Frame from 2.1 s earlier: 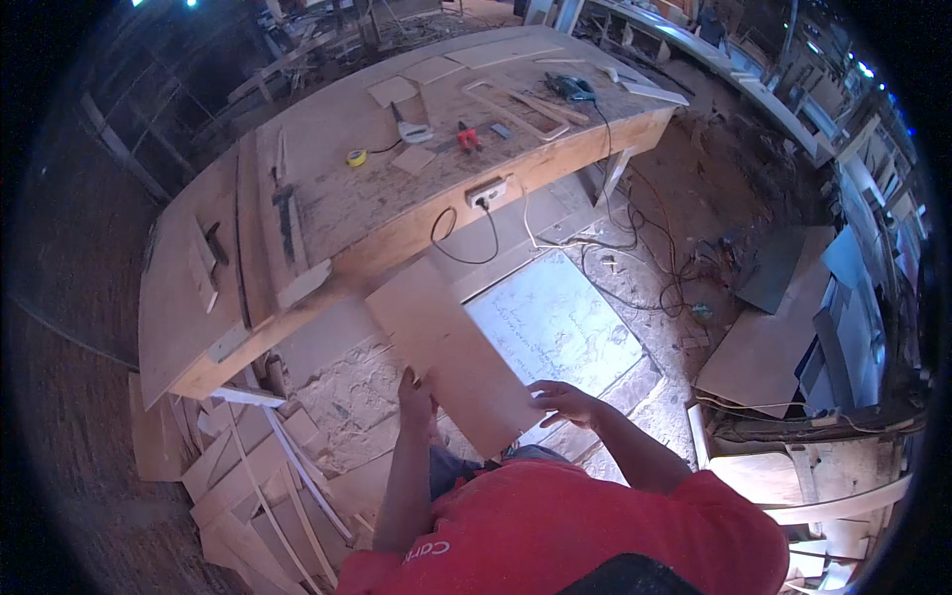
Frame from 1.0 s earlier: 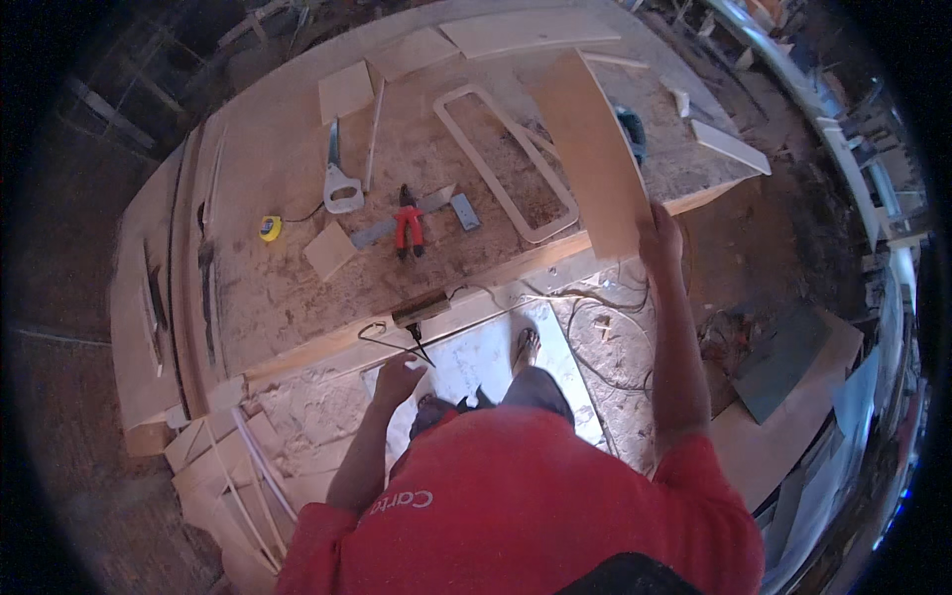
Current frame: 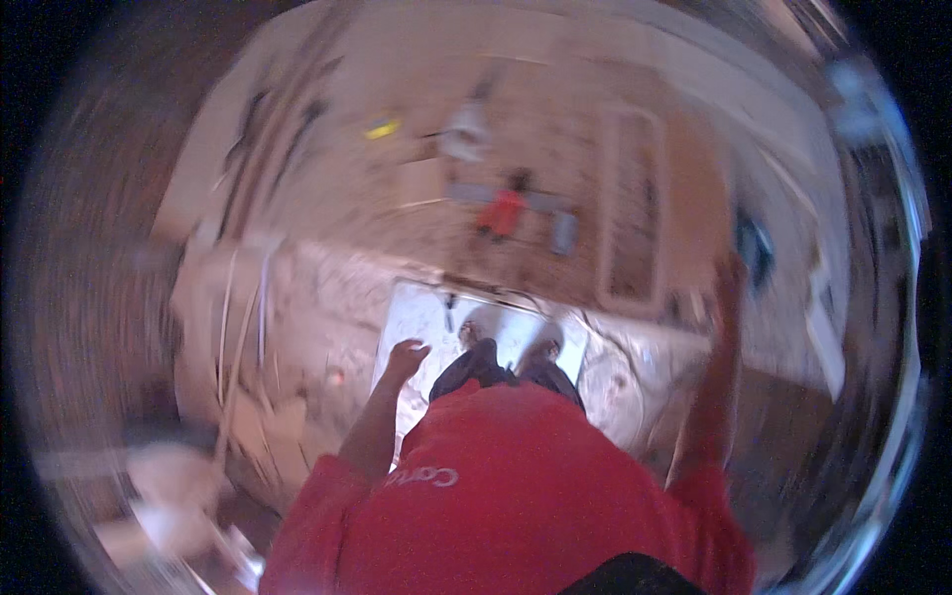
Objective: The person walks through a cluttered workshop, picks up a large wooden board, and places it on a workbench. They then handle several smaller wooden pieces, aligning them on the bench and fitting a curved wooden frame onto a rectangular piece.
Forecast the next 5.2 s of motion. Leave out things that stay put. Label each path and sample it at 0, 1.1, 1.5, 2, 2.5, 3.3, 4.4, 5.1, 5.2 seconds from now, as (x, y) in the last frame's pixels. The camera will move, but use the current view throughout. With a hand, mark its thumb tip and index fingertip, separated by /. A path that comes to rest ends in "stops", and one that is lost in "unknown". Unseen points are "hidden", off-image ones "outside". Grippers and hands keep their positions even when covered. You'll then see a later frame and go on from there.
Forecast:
narrow light plywood board: (693, 193) (430, 323) (379, 292) (340, 267) (305, 287) (273, 250) (249, 248) stops
left hand: (431, 351)/(422, 343) (348, 459)/(354, 464) (345, 459)/(353, 462) (297, 439)/(307, 441) (252, 424)/(259, 425) (216, 392)/(225, 396) (221, 410)/(229, 411) stops
right hand: (717, 257)/(722, 247) (433, 327)/(437, 319) (438, 325)/(443, 317) (326, 262)/(327, 257) (287, 284)/(296, 280) (258, 245)/(262, 244) (246, 337)/(252, 336) (233, 326)/(239, 324) (233, 325)/(240, 323)

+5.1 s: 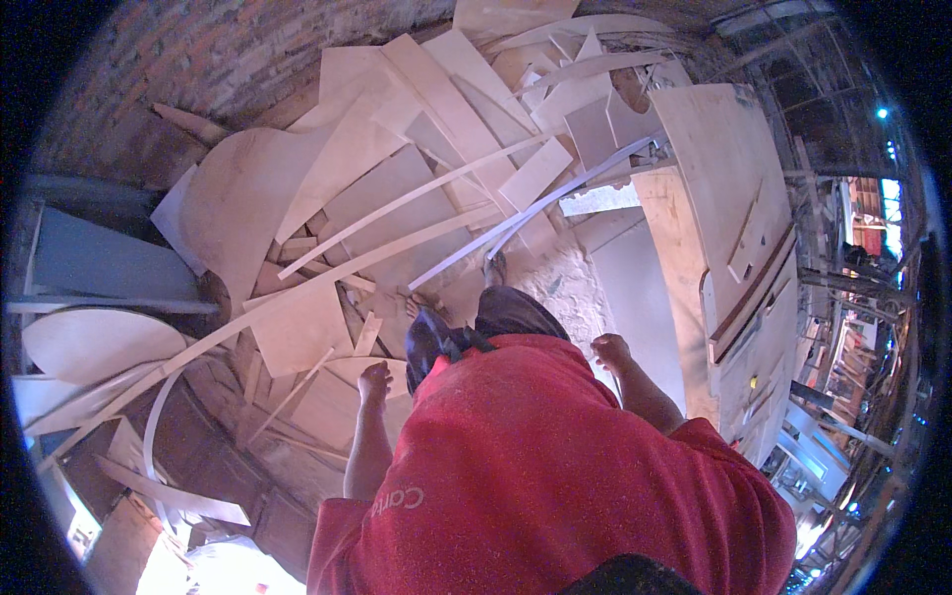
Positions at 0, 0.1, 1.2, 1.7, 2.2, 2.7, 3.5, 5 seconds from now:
left hand: (383, 361)/(385, 363) (383, 363)/(385, 366) (378, 339)/(377, 345) (468, 352)/(464, 360) (503, 366)/(502, 375) (521, 387)/(523, 394) (527, 458)/(532, 459) (297, 554)/(302, 554)
right hand: (590, 346)/(591, 347) (588, 344)/(589, 345) (567, 332)/(570, 337) (601, 264)/(605, 265) (597, 238)/(600, 243) (592, 230)/(599, 231) (527, 280)/(533, 275) (401, 384)/(407, 377)

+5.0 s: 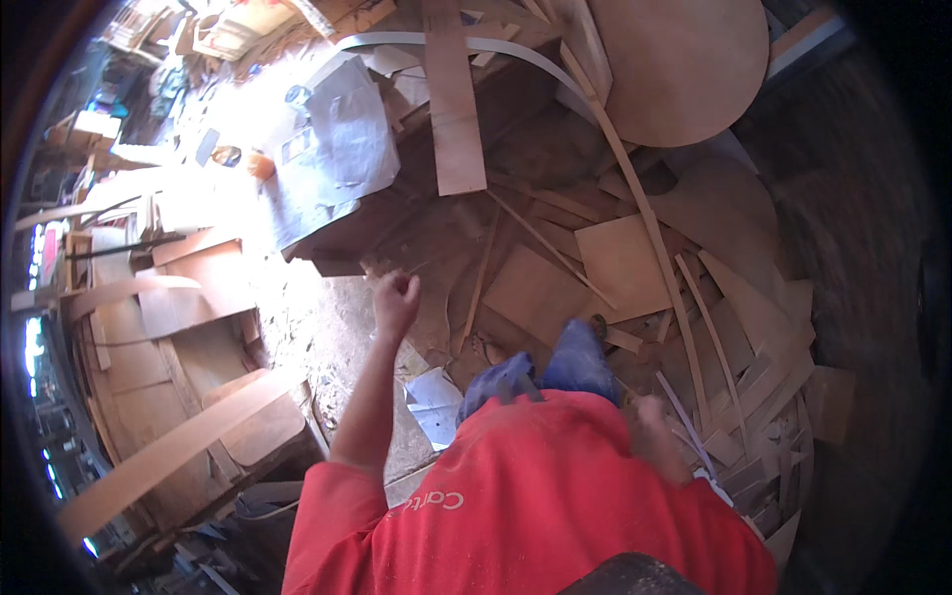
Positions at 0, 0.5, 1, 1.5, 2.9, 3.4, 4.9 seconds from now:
short wooden slat: hidden hidden hidden hidden (467, 209) (498, 225) (570, 189)
left hand: (417, 279)/(412, 283) (413, 98)/(402, 96) (402, 92)/(388, 84) (406, 80)/(395, 75) (410, 87)/(412, 72) (408, 83)/(394, 76) (413, 84)/(397, 75)
right hand: (634, 402)/(637, 405) (597, 379)/(595, 380) (551, 201)/(555, 205) (508, 173)/(519, 170) (493, 215)/(493, 207) (522, 235)/(521, 228) (517, 188)/(518, 186)

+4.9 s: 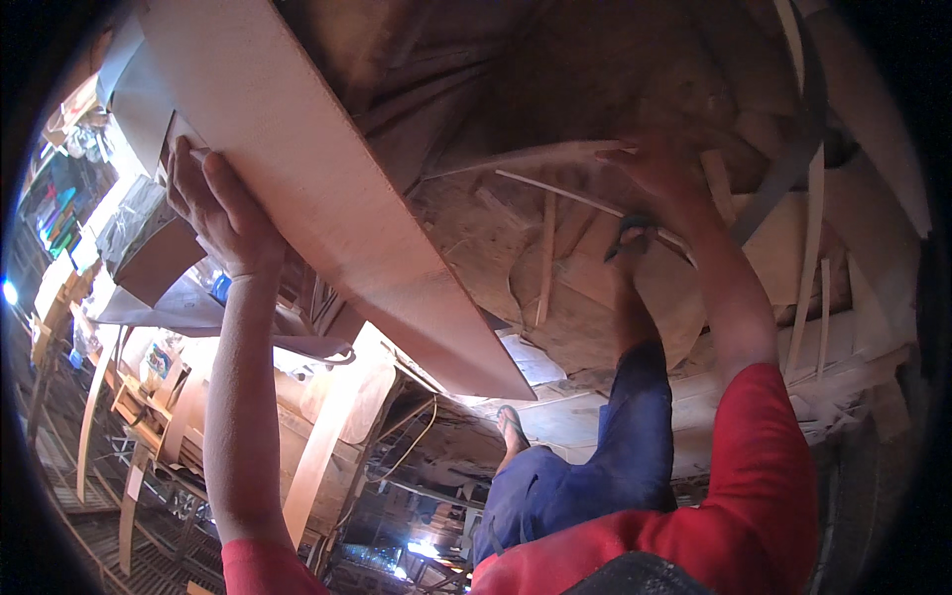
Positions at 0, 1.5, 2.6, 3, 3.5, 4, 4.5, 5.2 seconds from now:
wide reddish-brown plywood board: (528, 156) (648, 153) (685, 541) (638, 557) (633, 545) (606, 558) (567, 534) (556, 544)
left hand: (215, 158)/(182, 138) (224, 161)/(188, 137) (620, 529)/(624, 499) (615, 545)/(615, 537) (618, 548)/(631, 538) (614, 554)/(616, 550) (603, 549)/(609, 543) (632, 515)/(644, 519)
right hand: (606, 162)/(607, 147) (677, 262)/(682, 230) (636, 551)/(650, 532) (590, 565)/(605, 551) (587, 539)/(592, 526) (569, 535)/(567, 525) (556, 539)/(551, 535) (540, 548)/(539, 549)

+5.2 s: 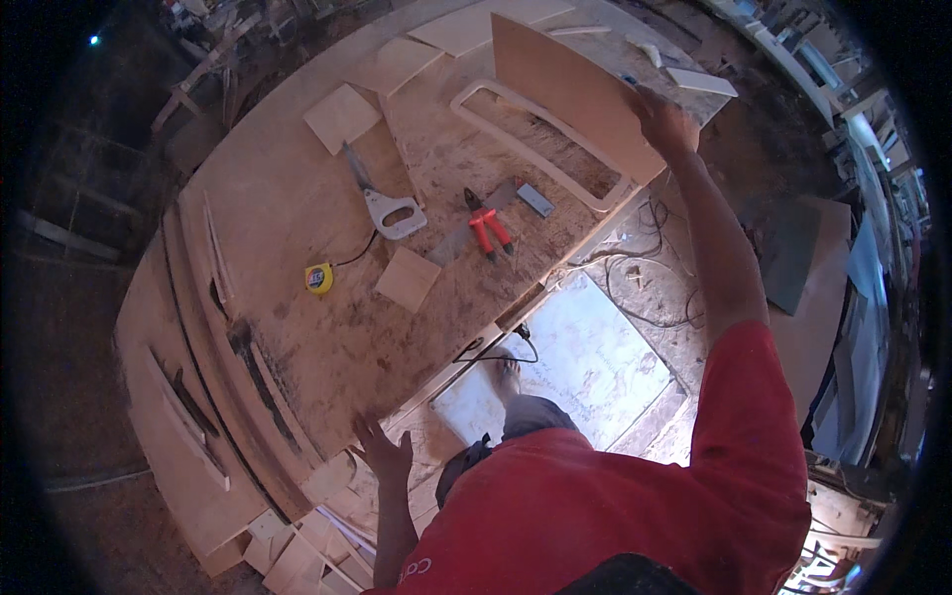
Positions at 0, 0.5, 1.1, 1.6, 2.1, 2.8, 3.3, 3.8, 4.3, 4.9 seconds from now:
wide reddish-brown plywood board: (573, 97) (566, 88) (562, 93) (559, 88) (511, 105) (318, 402) (303, 381) (250, 440) (319, 449) (309, 431)
right hand: (639, 108)/(639, 91) (626, 95)/(628, 80) (619, 98)/(621, 81) (615, 95)/(618, 80) (593, 121)/(595, 105) (394, 402)/(394, 396) (338, 267)/(334, 255) (294, 436)/(270, 428) (400, 480)/(376, 440) (391, 478)/(369, 428)

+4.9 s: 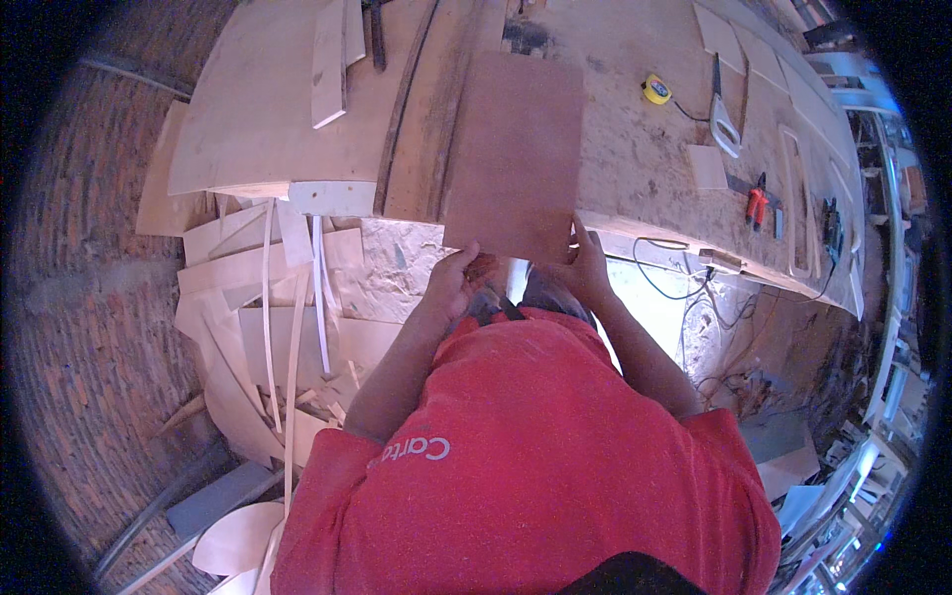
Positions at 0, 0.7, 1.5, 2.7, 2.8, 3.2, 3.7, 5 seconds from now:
wide reddish-brown plywood board: (515, 156) (513, 118) (517, 78) (524, 56) (526, 56) (524, 60) (524, 51) (531, 15)
left hand: (472, 244)/(483, 247) (463, 215)/(454, 177) (451, 166)/(450, 136) (460, 131)/(458, 119) (462, 128)/(460, 116) (458, 132)/(456, 122) (457, 121)/(458, 112) (469, 66)/(466, 64)
right hand: (540, 266)/(575, 211) (538, 229)/(566, 175) (542, 171)/(569, 131) (532, 148)/(544, 115) (531, 144)/(544, 112) (538, 145)/(548, 116) (539, 134)/(546, 104) (550, 78)/(556, 60)

